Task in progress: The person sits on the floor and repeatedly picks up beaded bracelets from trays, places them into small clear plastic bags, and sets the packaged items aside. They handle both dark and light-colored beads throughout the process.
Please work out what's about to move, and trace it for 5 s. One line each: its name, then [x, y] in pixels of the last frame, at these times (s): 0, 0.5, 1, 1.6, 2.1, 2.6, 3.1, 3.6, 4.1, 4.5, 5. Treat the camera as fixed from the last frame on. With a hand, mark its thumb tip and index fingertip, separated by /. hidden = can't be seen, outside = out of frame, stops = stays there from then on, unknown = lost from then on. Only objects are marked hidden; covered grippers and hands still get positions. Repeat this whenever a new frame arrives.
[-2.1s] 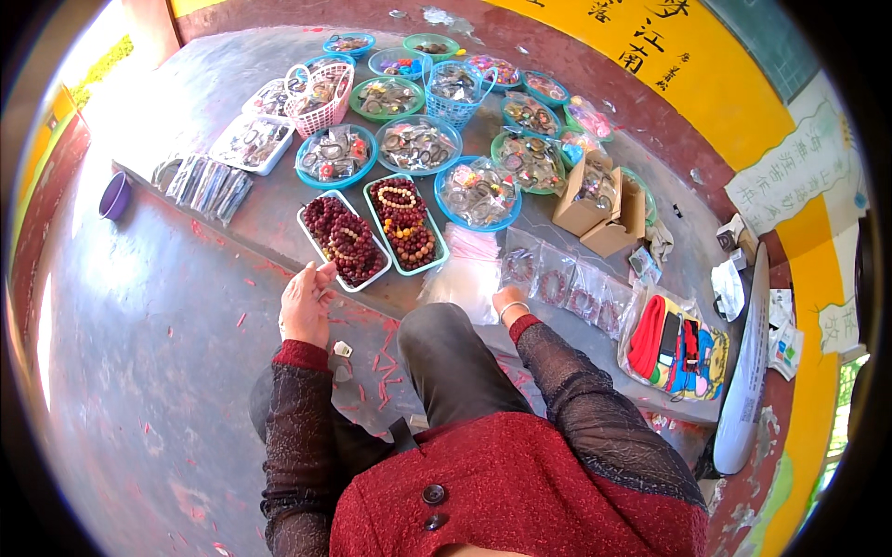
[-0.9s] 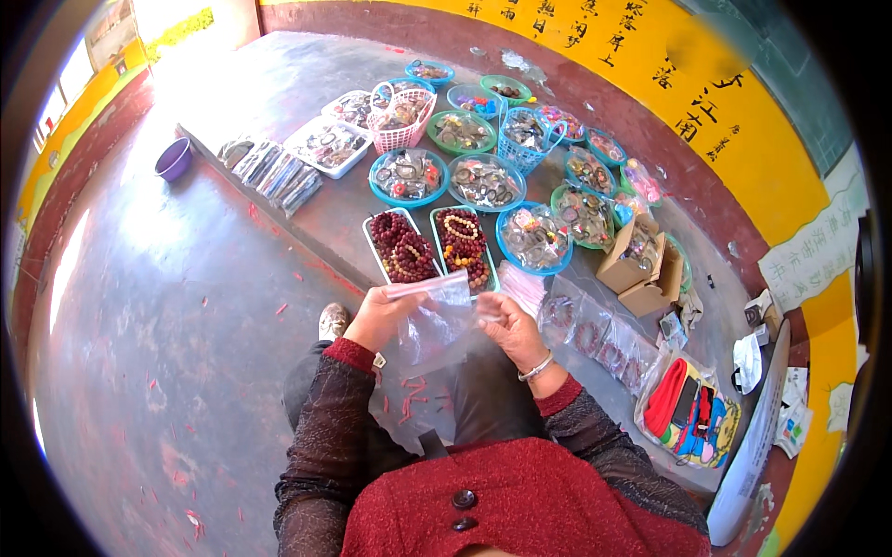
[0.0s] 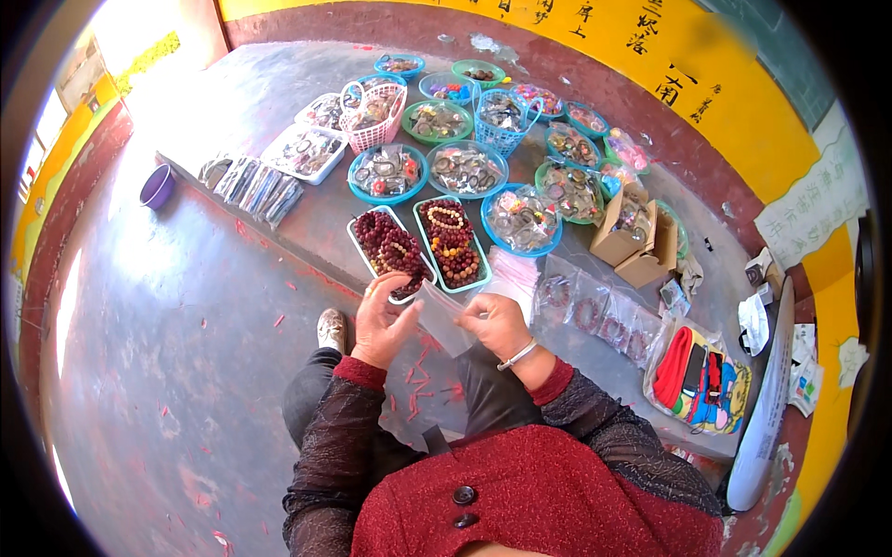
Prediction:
clear plastic zip bag: [445, 320] [426, 319] [423, 322] [425, 319] [427, 320] [421, 330] [407, 319] [413, 318] [411, 322] stops
dark red bead bracelet: hidden hidden hidden hidden hidden hidden hidden hidden [406, 250] [398, 257] [407, 291]
left hand: [416, 305]/[407, 280] [418, 320]/[424, 300] [417, 312]/[421, 307] [418, 308]/[420, 297] [413, 309]/[417, 299] [402, 309]/[407, 301] [382, 308]/[383, 312] [389, 309]/[389, 315] [388, 311]/[388, 316] [384, 309]/[386, 313] [391, 306]/[394, 306]
right hand: [457, 323]/[465, 320] [443, 331]/[452, 327] [441, 339]/[434, 317] [434, 332]/[432, 323] [440, 342]/[441, 337] [430, 351]/[433, 349] [418, 252]/[429, 250] [412, 253]/[424, 252] [410, 244]/[411, 239] [418, 246]/[405, 237] [424, 286]/[412, 276]

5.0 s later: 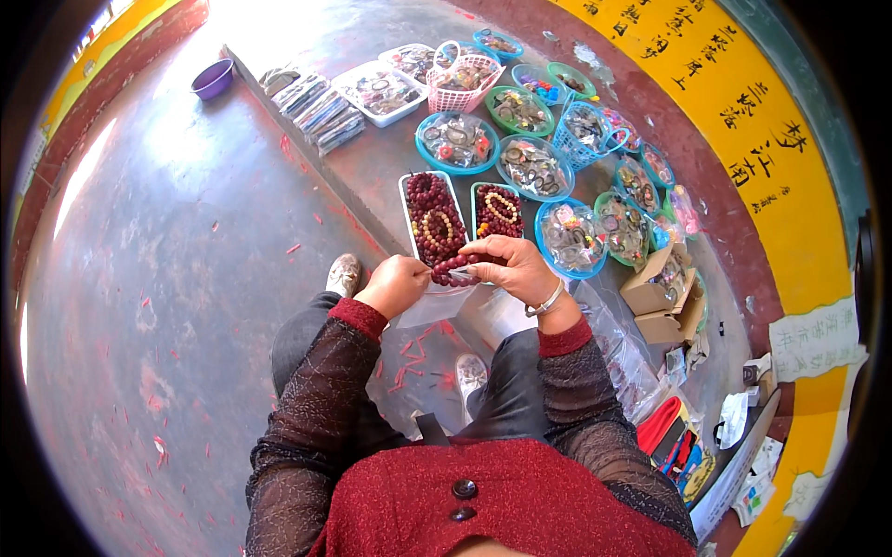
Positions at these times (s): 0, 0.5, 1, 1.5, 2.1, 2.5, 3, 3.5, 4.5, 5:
clear plastic zip bag: [436, 302] [442, 294] [436, 290] [428, 289] [430, 254] [446, 236] [435, 231] [454, 235] [606, 343] [603, 342]
dark red bead bracelet: [454, 269] [447, 283] [440, 286] [429, 286] [440, 279] [448, 266] [442, 258] [456, 271] [599, 353] [596, 351]
left hand: [427, 277]/[428, 277] [431, 275]/[430, 275] [432, 274]/[433, 280] [435, 262]/[444, 269] [390, 218]/[422, 227] [415, 230]/[441, 237] [427, 241]/[438, 236] [437, 248]/[447, 244] [449, 267]/[450, 269] [459, 270]/[459, 272]
right hand: [474, 270]/[464, 255] [463, 285]/[456, 271] [446, 289]/[443, 280] [444, 286]/[441, 274] [458, 287]/[440, 268] [475, 247]/[456, 239] [462, 251]/[450, 234] [480, 263]/[474, 246] [611, 352]/[607, 351] [603, 356]/[603, 360]

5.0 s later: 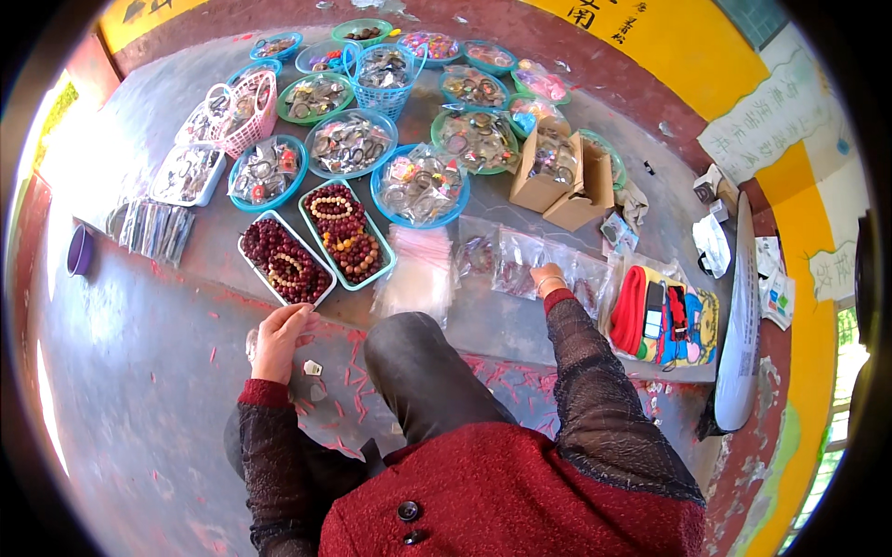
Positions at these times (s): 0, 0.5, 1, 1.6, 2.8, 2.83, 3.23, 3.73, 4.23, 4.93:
clear plastic zip bag: hidden hidden hidden [414, 282] [414, 282] [413, 282] [414, 281] [417, 284] [386, 272] [271, 309]
left hand: [302, 310]/[310, 307] [290, 311]/[299, 309] [276, 320]/[287, 319] [284, 319]/[294, 317] [288, 317]/[298, 317] [288, 317]/[298, 317] [289, 317]/[298, 318] [292, 317]/[301, 316] [295, 315]/[306, 317] [271, 308]/[279, 313]
right hand: [535, 269]/[538, 272] [479, 272]/[479, 273] [456, 285]/[466, 278] [447, 283]/[448, 284] [443, 280]/[448, 287] [442, 279]/[448, 286] [441, 272]/[449, 272] [452, 271]/[458, 275] [399, 265]/[399, 269] [288, 330]/[285, 308]

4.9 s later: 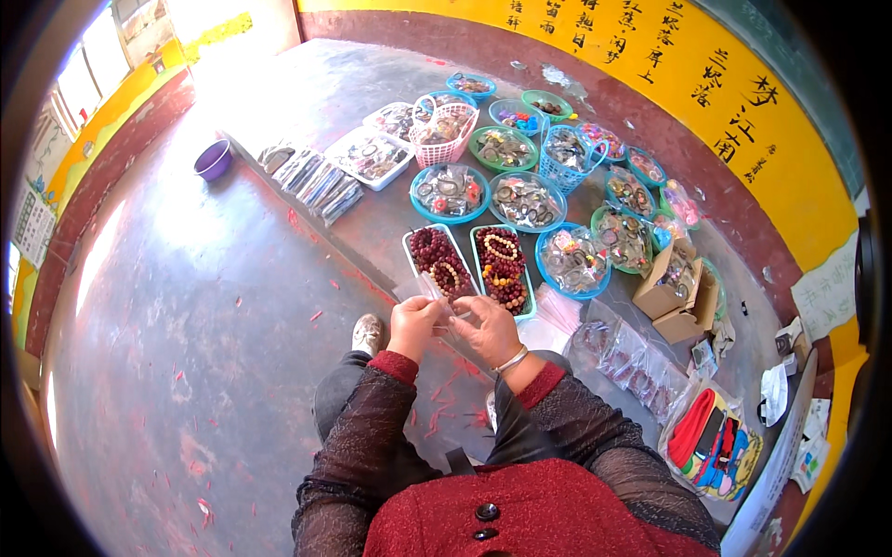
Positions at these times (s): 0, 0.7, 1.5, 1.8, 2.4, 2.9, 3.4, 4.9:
clear plastic zip bag: [436, 301] [450, 315] [443, 307] [442, 323] [444, 335] [446, 320] [452, 334] [454, 319]
left hand: [441, 299]/[444, 307] [465, 326]/[448, 327] [435, 319]/[445, 298] [430, 324]/[435, 311] [433, 326]/[432, 328] [425, 316]/[425, 318] [440, 320]/[439, 324] [442, 303]/[433, 303]
right hand: [453, 323]/[457, 305] [459, 311]/[455, 315] [451, 329]/[450, 323] [465, 318]/[461, 317] [464, 323]/[458, 320] [475, 308]/[470, 291] [454, 355]/[450, 353] [457, 333]/[449, 328]

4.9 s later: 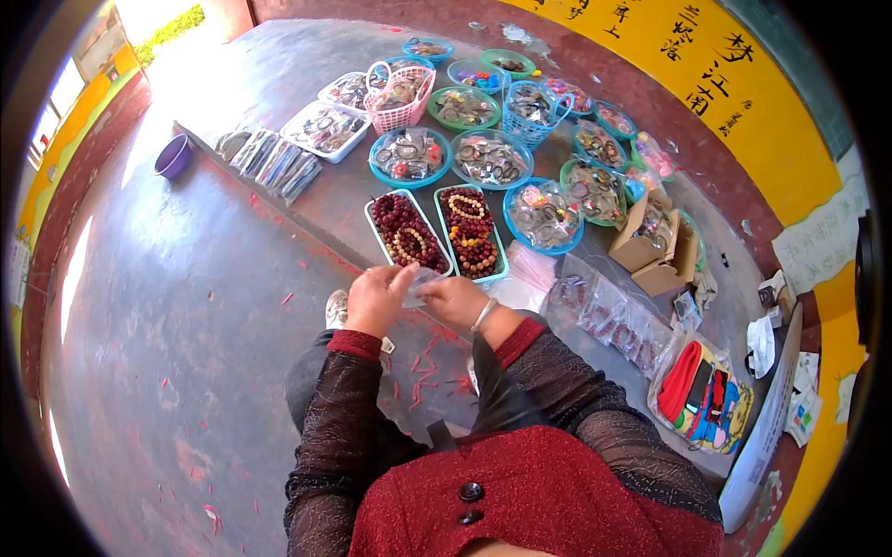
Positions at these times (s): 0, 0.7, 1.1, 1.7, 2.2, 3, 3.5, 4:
clear plastic zip bag: [421, 285] [411, 265] [405, 261] [422, 284] [403, 281] [408, 292] [417, 296] [434, 309]
dark red bead bracelet: hidden hidden hidden hidden hidden hidden [425, 247] [470, 212]
left hand: [405, 270]/[397, 272] [355, 253]/[364, 251] [346, 252]/[354, 251] [405, 283]/[404, 274] [382, 280]/[381, 277] [384, 287]/[384, 293] [394, 293]/[392, 301] [411, 300]/[408, 307]
right hand: [426, 300]/[417, 296] [461, 244]/[435, 248] [449, 268]/[434, 265] [426, 304]/[420, 301] [428, 267]/[422, 258] [428, 248]/[436, 253] [417, 231]/[417, 228] [501, 188]/[475, 185]

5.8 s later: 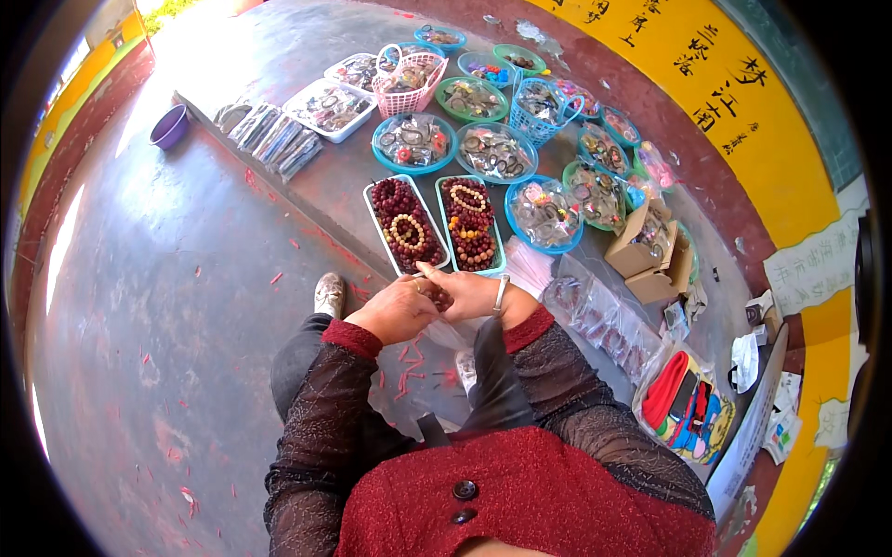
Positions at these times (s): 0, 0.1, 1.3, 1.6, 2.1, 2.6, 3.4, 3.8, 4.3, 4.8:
clear plastic zip bag: [443, 336] [443, 336] [427, 364] [430, 356] [434, 347] [434, 282] [422, 288] [415, 288] [416, 298] [410, 287]
dark red bead bracelet: [435, 295] [435, 296] [433, 299] [424, 282] [422, 281] [453, 252] [441, 261] [427, 272] [420, 293] [402, 304]
left hand: [430, 320]/[436, 319] [429, 319]/[435, 318] [406, 307]/[416, 307] [398, 296]/[405, 293] [387, 292]/[396, 290] [390, 267]/[399, 264] [401, 281]/[401, 286] [396, 277]/[399, 273] [413, 287]/[417, 289] [393, 268]/[402, 274]
right hand: [443, 315]/[421, 258] [442, 315]/[418, 260] [427, 308]/[395, 289] [435, 306]/[411, 285] [428, 305]/[407, 280] [457, 256]/[446, 244] [450, 251]/[443, 261] [442, 271]/[440, 270] [417, 301]/[419, 294] [463, 266]/[446, 244]

